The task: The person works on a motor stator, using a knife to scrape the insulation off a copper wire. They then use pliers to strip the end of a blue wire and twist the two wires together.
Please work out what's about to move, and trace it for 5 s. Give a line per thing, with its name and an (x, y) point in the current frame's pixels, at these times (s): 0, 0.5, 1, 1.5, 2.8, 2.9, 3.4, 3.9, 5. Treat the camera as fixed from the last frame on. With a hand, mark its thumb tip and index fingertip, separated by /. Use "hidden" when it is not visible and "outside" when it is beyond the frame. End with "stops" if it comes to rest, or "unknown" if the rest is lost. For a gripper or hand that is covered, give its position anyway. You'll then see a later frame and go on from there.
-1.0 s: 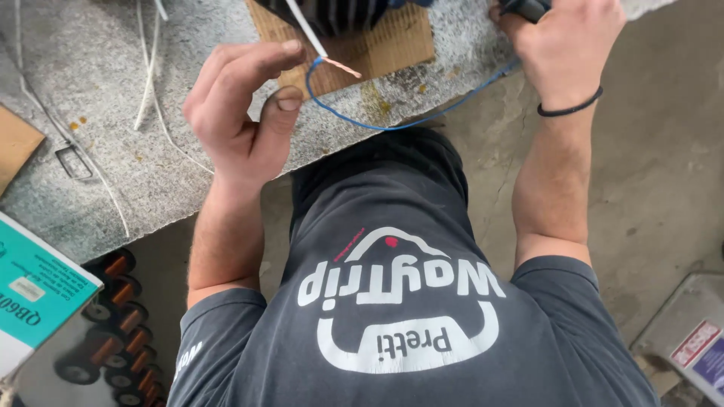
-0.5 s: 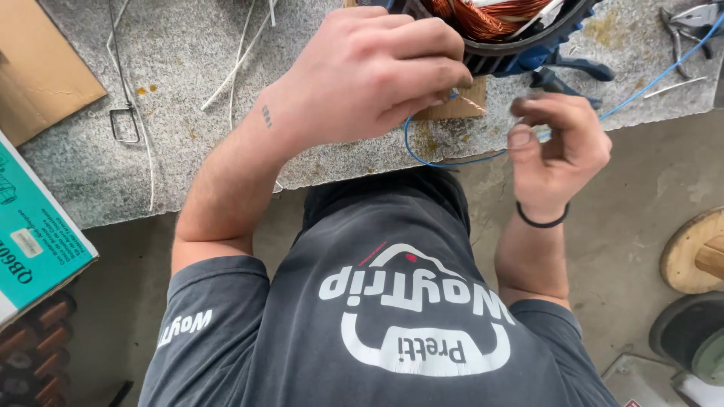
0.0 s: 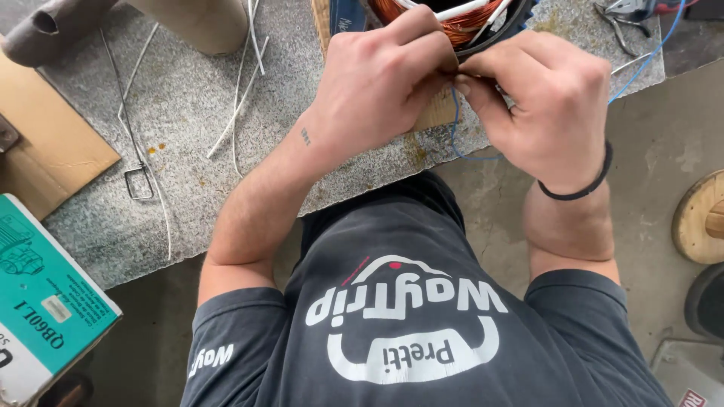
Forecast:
blue insulated wire: (481, 158) (568, 130) (598, 128) (645, 113) (648, 102) (648, 111) (646, 78) (597, 98) (555, 96)
white-sleeved copper lead wire: (455, 76) (459, 46) (457, 60) (439, 49) (427, 32) (430, 34) (439, 30) (443, 31) (452, 30)
left hand: (438, 79)/(445, 60) (450, 48)/(451, 38) (432, 70)/(455, 52) (404, 44)/(396, 21) (438, 112)/(457, 42) (439, 107)/(458, 42) (448, 102)/(474, 38) (467, 86)/(479, 28) (460, 96)/(482, 25)
right hand: (470, 80)/(475, 73) (463, 63)/(478, 43) (488, 70)/(479, 49) (475, 50)/(479, 36) (517, 36)/(527, 7) (531, 50)/(548, 25) outside (546, 34)/(549, 33) (508, 59)/(508, 57)

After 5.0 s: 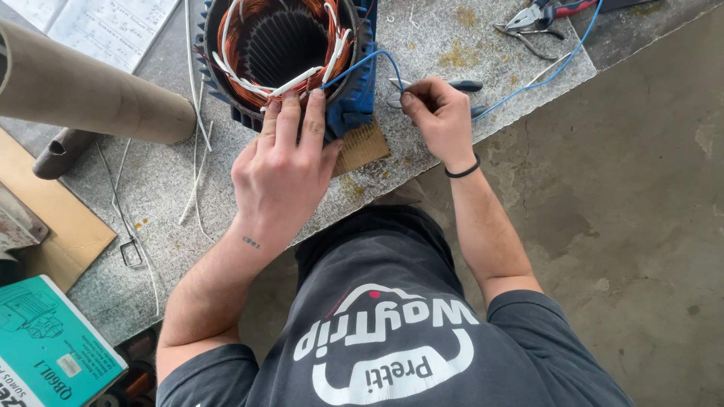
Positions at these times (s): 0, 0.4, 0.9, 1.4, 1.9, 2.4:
blue insulated wire: (486, 112) (491, 109) (456, 91) (501, 94) (504, 97) (461, 145)
white-sleeved copper lead wire: (296, 97) (297, 97) (300, 95) (295, 94) (294, 95) (282, 126)
left hand: (333, 143)/(315, 89) (332, 144)/(314, 91) (333, 143)/(316, 91) (334, 140)/(315, 88) (332, 142)/(316, 91) (334, 189)/(315, 163)
right hand: (407, 95)/(408, 93) (405, 98)/(411, 90) (446, 92)/(459, 89) (509, 91)/(524, 91) (510, 97)/(520, 99) (485, 139)/(488, 140)

